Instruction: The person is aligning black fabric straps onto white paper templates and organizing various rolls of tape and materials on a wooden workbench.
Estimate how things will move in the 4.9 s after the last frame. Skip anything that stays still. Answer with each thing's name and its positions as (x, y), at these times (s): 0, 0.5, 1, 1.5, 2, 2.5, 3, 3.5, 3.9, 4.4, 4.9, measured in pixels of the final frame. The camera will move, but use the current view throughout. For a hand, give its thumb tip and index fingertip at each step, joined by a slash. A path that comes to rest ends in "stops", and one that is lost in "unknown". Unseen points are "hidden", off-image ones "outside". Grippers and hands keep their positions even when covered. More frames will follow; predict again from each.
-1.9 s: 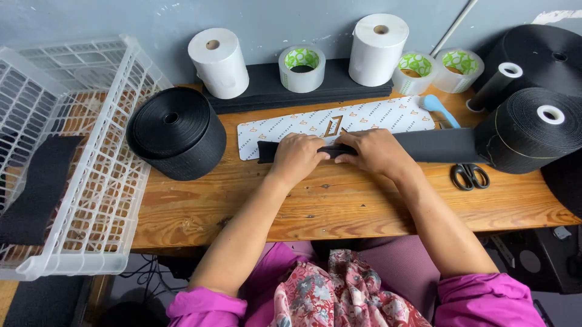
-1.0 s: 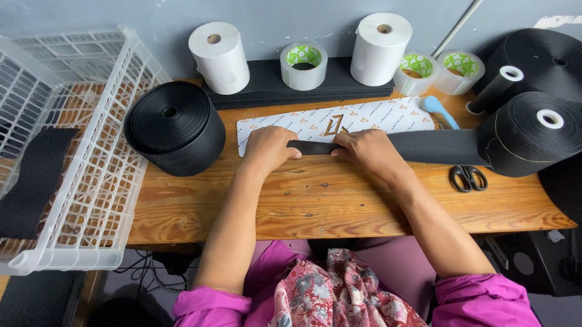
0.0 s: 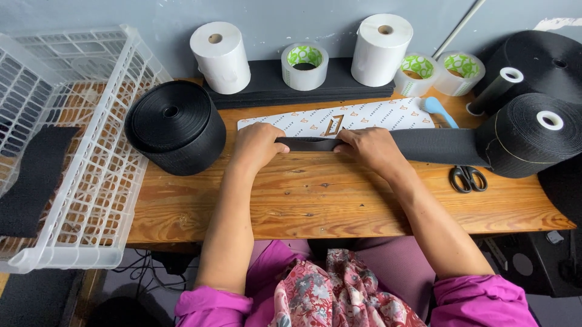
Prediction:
black fabric strap: (362, 145) (362, 147) (348, 143) (342, 146) (343, 150) (335, 150) (336, 149) (326, 158) stops
left hand: (284, 149)/(283, 145) (305, 153)/(307, 144) (324, 154)/(317, 131) (300, 137)/(302, 130) (303, 137)/(306, 130) (293, 136)/(297, 130) (299, 134)/(303, 128) (307, 146)/(307, 138) stops
right hand: (341, 147)/(345, 142) (336, 149)/(337, 144) (329, 153)/(332, 140) (314, 178)/(311, 127) (308, 174)/(306, 140) (313, 173)/(315, 137) (353, 134)/(357, 129) (339, 146)/(342, 137) (345, 145)/(348, 139) (352, 143)/(353, 139) (372, 145)/(371, 140)

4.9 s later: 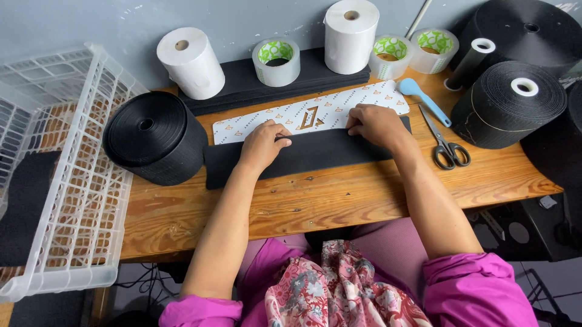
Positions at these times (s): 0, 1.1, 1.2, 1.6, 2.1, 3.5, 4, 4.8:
black fabric strap: (312, 151) (313, 149) (319, 148) (327, 144) (328, 142) (322, 138) stops
left hand: (288, 143)/(288, 136) (287, 140)/(287, 134) (288, 140)/(287, 134) (291, 136)/(292, 130) (282, 134)/(283, 130) (289, 142)/(288, 117) (288, 147)/(290, 125) (289, 134)/(291, 123)
right hand: (353, 133)/(352, 128) (387, 126)/(386, 120) (392, 123)/(390, 118) (368, 123)/(366, 120) (360, 125)/(359, 122) (349, 116)/(349, 104) (344, 129)/(343, 110) (339, 121)/(342, 116)

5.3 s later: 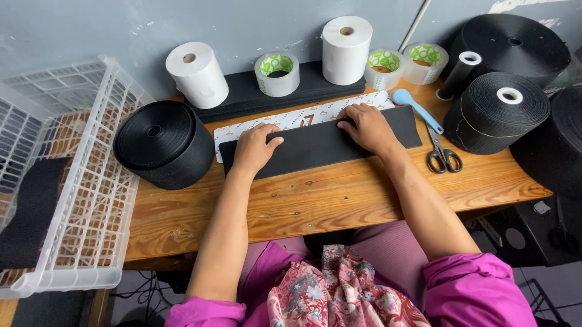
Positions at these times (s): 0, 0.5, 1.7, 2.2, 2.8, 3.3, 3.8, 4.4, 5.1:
black fabric strap: (321, 144) (326, 182) (318, 182) (315, 178) stops
left hand: (280, 139)/(280, 131) (287, 177)/(291, 163) (303, 205)/(290, 176) (303, 205)/(289, 177) (303, 206)/(288, 177) (279, 205)/(269, 179) (275, 207)/(263, 179) (291, 209)/(286, 182) (291, 210)/(286, 184)
right hand: (339, 125)/(342, 120) (345, 156)/(346, 158) (324, 202)/(336, 161) (351, 183)/(370, 149) (358, 175)/(376, 146) (314, 205)/(321, 168) (309, 205)/(320, 165) (305, 203)/(314, 166) (365, 171)/(387, 145)

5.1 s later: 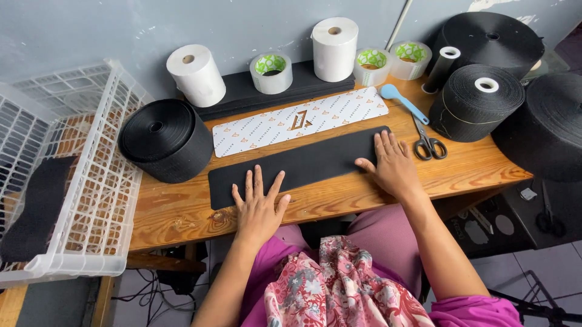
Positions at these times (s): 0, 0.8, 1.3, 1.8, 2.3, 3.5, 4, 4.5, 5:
black fabric strap: (308, 163) (308, 163) (308, 163) (308, 163) (308, 163) (308, 163) (306, 162) (308, 160) (310, 130)
left hand: (288, 197)/(282, 174) (288, 197)/(277, 173) (288, 198)/(278, 173) (288, 198)/(279, 173) (265, 196)/(251, 173) (291, 184)/(279, 162) (290, 184)/(279, 162) (289, 183)/(278, 163) (296, 178)/(288, 131)
right hand: (357, 160)/(377, 136) (296, 194)/(301, 160) (344, 163)/(359, 139) (325, 172)/(337, 140) (321, 176)/(331, 148) (333, 168)/(342, 145) (378, 147)/(390, 124) (386, 137)/(395, 135) (400, 109)/(403, 109)

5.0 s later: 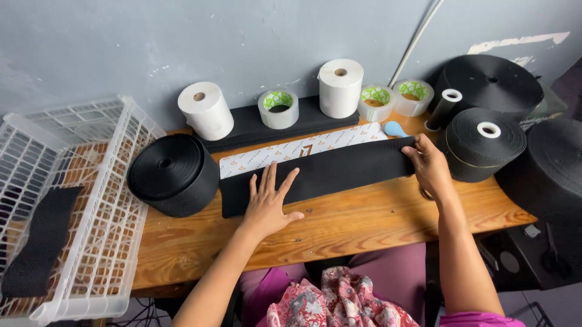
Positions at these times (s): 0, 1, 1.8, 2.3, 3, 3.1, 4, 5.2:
black fabric strap: (320, 174) (336, 103) (278, 74) (272, 88) (271, 88) (271, 89) (271, 87) (272, 98)
white label roll: (340, 89) (340, 89) (340, 89) (340, 89) (340, 89) (340, 89) (343, 89) (401, 44)
left hand: (304, 215)/(297, 168) (241, 114)/(239, 100) (316, 98)/(315, 64) (321, 102)/(315, 72) (315, 97)/(311, 76) (314, 96)/(310, 75) (312, 97)/(310, 77) (316, 113)/(318, 102)
right hand: (406, 147)/(409, 147) (434, 79)/(440, 83) (364, 52)/(363, 48) (364, 51)/(369, 45) (365, 86)/(370, 70) (356, 92)/(368, 71) (331, 89)/(377, 52) (407, 49)/(454, 26)

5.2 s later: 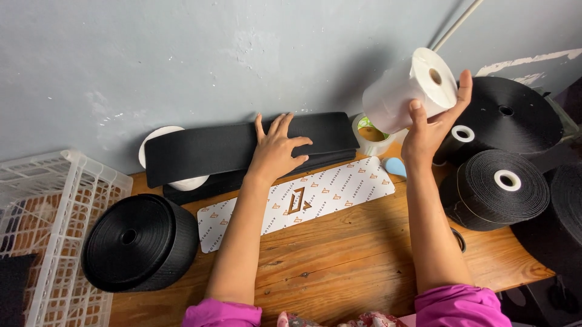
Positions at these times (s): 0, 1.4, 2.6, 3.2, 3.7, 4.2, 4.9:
white label roll: (409, 91) (338, 120) (334, 123) stops
clear tape roll with green core: (270, 166) (270, 166) (270, 166) (257, 169) (238, 176) (216, 215) (253, 146)
left hand: (305, 157)/(307, 144) (306, 158)/(307, 148) (260, 181)/(232, 154) (277, 162)/(239, 140) (266, 171)/(225, 142) (261, 204)/(220, 163) (279, 151)/(243, 122)
right hand: (417, 99)/(478, 75) (319, 134)/(354, 104) (290, 160)/(283, 141) (285, 156)/(277, 140) (281, 157)/(275, 144) (279, 164)/(271, 153) (279, 163)/(287, 155)

